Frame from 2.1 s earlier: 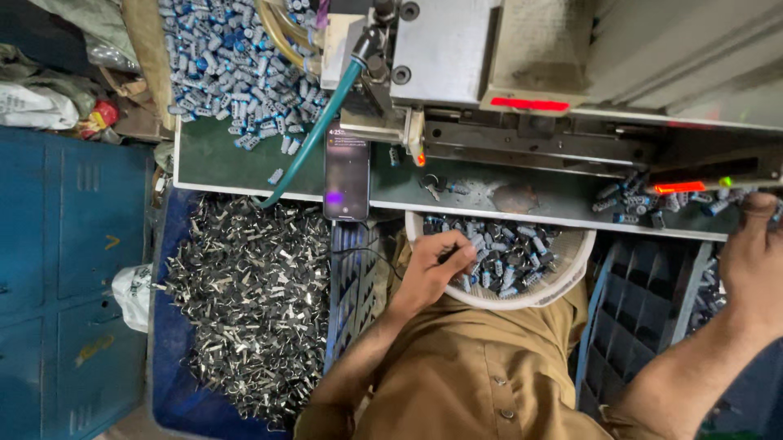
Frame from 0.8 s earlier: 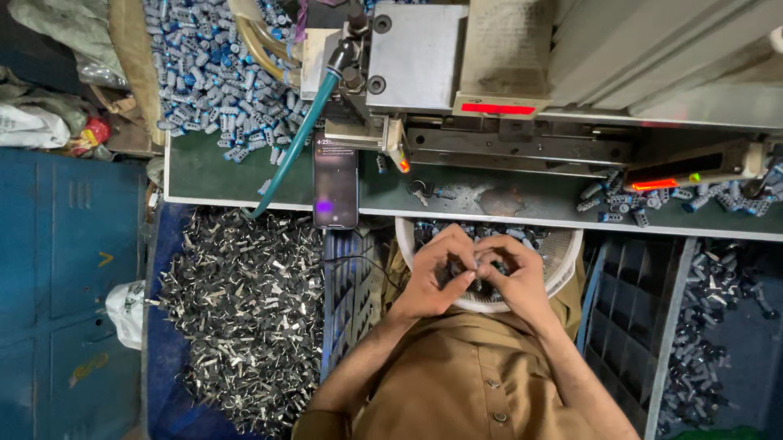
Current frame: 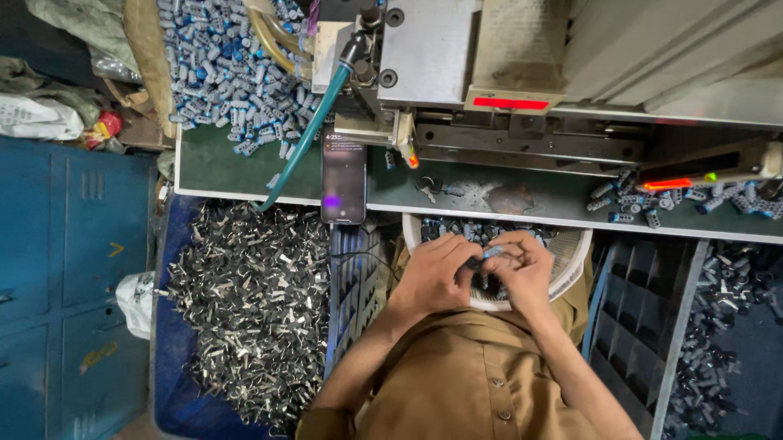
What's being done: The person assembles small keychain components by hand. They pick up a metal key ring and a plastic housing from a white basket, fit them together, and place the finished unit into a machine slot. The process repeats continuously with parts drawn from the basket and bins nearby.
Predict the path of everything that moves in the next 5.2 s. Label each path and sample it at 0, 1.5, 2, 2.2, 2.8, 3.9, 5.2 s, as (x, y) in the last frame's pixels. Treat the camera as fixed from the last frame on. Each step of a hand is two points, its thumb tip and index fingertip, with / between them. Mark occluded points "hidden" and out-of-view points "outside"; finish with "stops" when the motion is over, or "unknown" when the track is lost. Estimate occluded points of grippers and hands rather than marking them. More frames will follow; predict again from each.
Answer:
black-headed keys on a ring: (428, 187) (429, 169) stops
bunch of black-headed keys: (471, 264) hidden hidden hidden (482, 250) (461, 255) (476, 263)
left hand: (466, 264)/(478, 256) (469, 250)/(452, 194) (501, 263)/(495, 253) (502, 261)/(501, 252) (506, 266)/(500, 252) (462, 258)/(469, 252) (478, 270)/(482, 262)
right hand: (489, 255)/(497, 241) (779, 196)/(775, 185) (645, 245)/(643, 244) (549, 260)/(546, 252) (519, 279)/(504, 253) (554, 115)/(553, 114) (497, 267)/(500, 253)

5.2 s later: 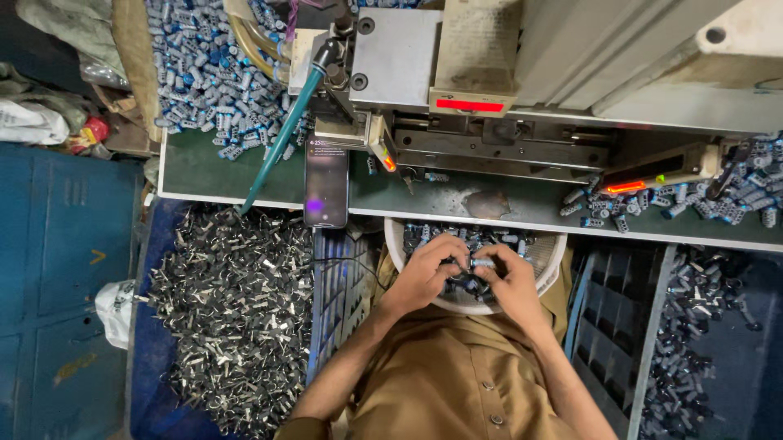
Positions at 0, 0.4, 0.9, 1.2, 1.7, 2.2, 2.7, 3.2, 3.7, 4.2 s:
bunch of black-headed keys: (454, 263) (450, 262) (446, 256) (439, 248) stops
grey and blue lock housing: (482, 263) (481, 262) (507, 241) (515, 231) (531, 210) (630, 219) (630, 218) (501, 255) hidden hidden
left hand: (456, 269)/(459, 262) (468, 269)/(466, 258) (458, 260)/(463, 250) (453, 249)/(456, 241) (450, 247)/(453, 240) (452, 249)/(456, 243) stops
right hand: (476, 268)/(479, 254) (487, 265)/(487, 254) (509, 239)/(516, 237) (540, 150)/(544, 143) (551, 201)/(579, 187) (628, 229)/(745, 174) (631, 218)/(703, 183) (506, 249)/(517, 242) (532, 128)/(535, 125) (525, 148)/(515, 136)

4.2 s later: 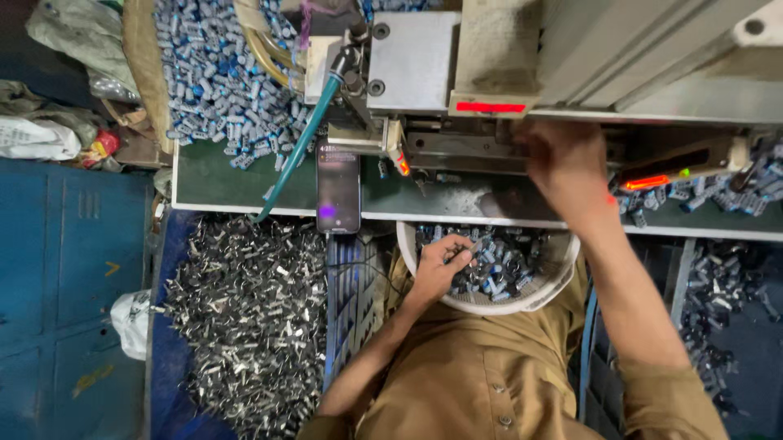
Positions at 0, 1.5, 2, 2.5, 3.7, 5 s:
left hand: (469, 255)/(472, 249) (471, 258)/(470, 247) (478, 264)/(474, 253) (473, 254)/(467, 245) (467, 250)/(458, 241) (468, 264)/(456, 248)
right hand: (538, 152)/(527, 141) (489, 255)/(488, 244) (490, 252)/(502, 246) (549, 140)/(548, 137) (692, 188)/(720, 173) (475, 260)/(487, 249)

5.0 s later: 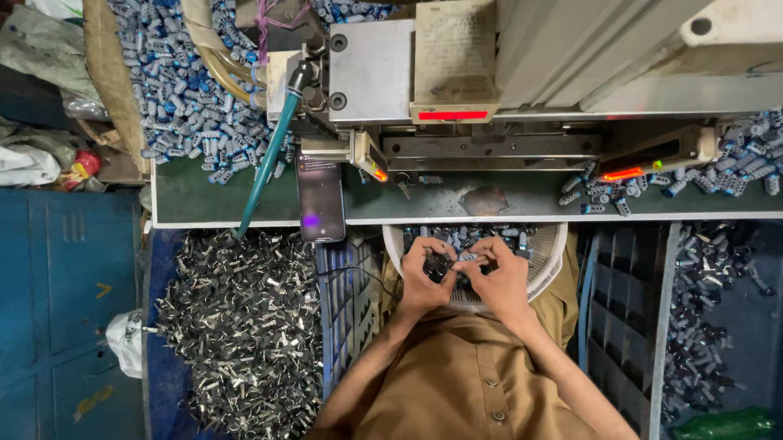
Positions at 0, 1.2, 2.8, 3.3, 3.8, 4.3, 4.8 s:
bunch of black-headed keys: (437, 264) (425, 248) (435, 257) stops
left hand: (455, 264)/(441, 249) (439, 247)/(429, 229) (450, 260)/(450, 251) (451, 260)/(449, 251) (455, 264)/(455, 256) (453, 261)/(447, 264) (455, 256)/(450, 258)
right hand: (462, 259)/(473, 248) (490, 124)/(486, 115) unknown

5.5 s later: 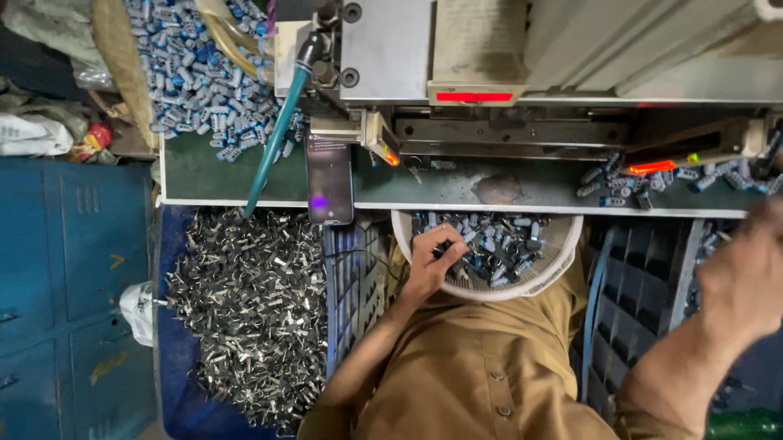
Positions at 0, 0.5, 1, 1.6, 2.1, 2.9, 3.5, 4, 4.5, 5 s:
bunch of black-headed keys: (443, 249) (449, 252) (451, 253) (447, 249) (448, 249) (442, 251) (430, 256) (463, 245) (459, 248) (447, 231)
grey and blue lock housing: hidden (475, 249) (494, 245) hidden hidden hidden hidden hidden hidden hidden
grey and blue lock housing: hidden hidden hidden hidden hidden hidden hidden (484, 242) (501, 232) hidden
left hand: (463, 247)/(462, 249) (470, 254)/(456, 244) (470, 256)/(470, 245) (472, 253)/(459, 250) (471, 252)/(460, 247) (465, 251)/(456, 247) (448, 248)/(442, 244) (478, 252)/(474, 234) (469, 246)/(467, 237) (452, 227)/(454, 224)

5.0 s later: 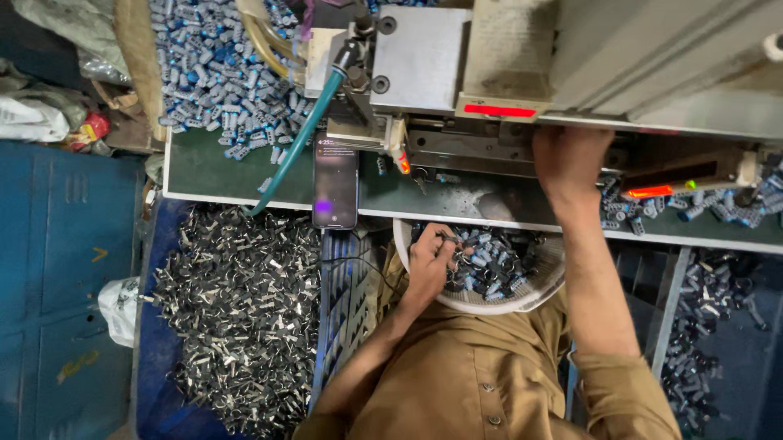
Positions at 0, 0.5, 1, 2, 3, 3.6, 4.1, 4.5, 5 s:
bunch of black-headed keys: (445, 243) (446, 246) (443, 249) (446, 257) (447, 267) (442, 262) stops
grey and blue lock housing: hidden hidden hidden hidden (474, 263) (535, 189) hidden hidden hidden
left hand: (450, 240)/(452, 237) (453, 244)/(455, 240) (449, 243)/(449, 240) (464, 261)/(461, 248) (462, 267)/(459, 258) (462, 265)/(460, 264) stops
right hand: (556, 120)/(561, 106) (539, 130)/(535, 125) (523, 238)/(515, 228) (541, 258)/(554, 236) (469, 261)/(481, 257) (542, 189)/(556, 188) (551, 135)/(543, 131) (537, 139)/(515, 124) (539, 132)/(526, 129)

